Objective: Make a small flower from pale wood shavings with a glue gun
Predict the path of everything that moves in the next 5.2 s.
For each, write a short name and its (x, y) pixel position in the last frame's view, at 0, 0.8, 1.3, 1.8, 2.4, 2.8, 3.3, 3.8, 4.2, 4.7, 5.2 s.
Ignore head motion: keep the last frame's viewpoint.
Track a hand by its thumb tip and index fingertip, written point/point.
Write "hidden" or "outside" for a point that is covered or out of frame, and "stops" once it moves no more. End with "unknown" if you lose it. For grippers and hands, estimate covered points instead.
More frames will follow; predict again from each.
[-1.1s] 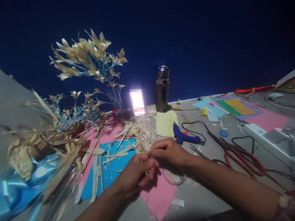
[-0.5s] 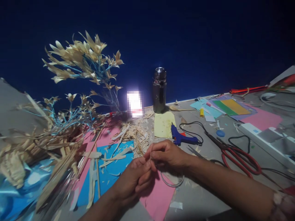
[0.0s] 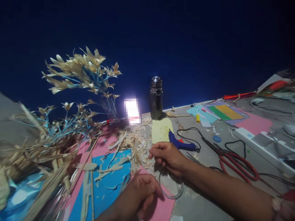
thin pale wood shaving strip: (150, 154) (148, 156) (148, 163) (145, 171) (145, 165) (146, 166) (145, 168) (149, 166) (142, 163) (142, 163) (142, 170)
left hand: (157, 181)/(160, 196) (149, 170)/(152, 180) (146, 163)/(147, 168) (144, 162)/(145, 164) (141, 158)/(138, 163) (141, 160)/(140, 165) (139, 158)/(137, 166) (125, 150)/(126, 160) (147, 164)/(151, 159) (143, 161)/(149, 159) (141, 164)/(144, 165)
right hand: (149, 152)/(151, 153) (151, 151)/(149, 151) (147, 169)/(147, 159) (147, 180)/(148, 171) (145, 167)/(150, 169) (147, 175)/(147, 171) (147, 171)/(153, 180) (149, 161)/(152, 170) (148, 167)/(151, 181) (144, 165)/(148, 184) (146, 175)/(152, 189)

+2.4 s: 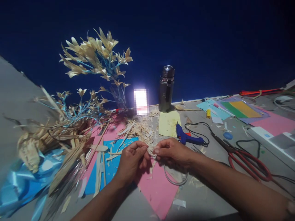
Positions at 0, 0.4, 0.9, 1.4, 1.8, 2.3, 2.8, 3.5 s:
thin pale wood shaving strip: (152, 152) (153, 153) (152, 154) (156, 153) (150, 149) (150, 149) (149, 156) (148, 159)
left hand: (149, 145)/(146, 149) (149, 147)/(147, 152) (147, 145)/(144, 151) (134, 137)/(134, 145) (155, 151)/(158, 147) (150, 147)/(156, 147) (149, 150)/(151, 152) (149, 152)/(150, 151)
right hand: (153, 153)/(157, 156) (154, 160)/(154, 157) (154, 157)/(159, 165) (156, 149)/(159, 157) (155, 154)/(157, 166) (152, 152)/(154, 168) (153, 160)/(158, 173) (151, 164)/(155, 179)

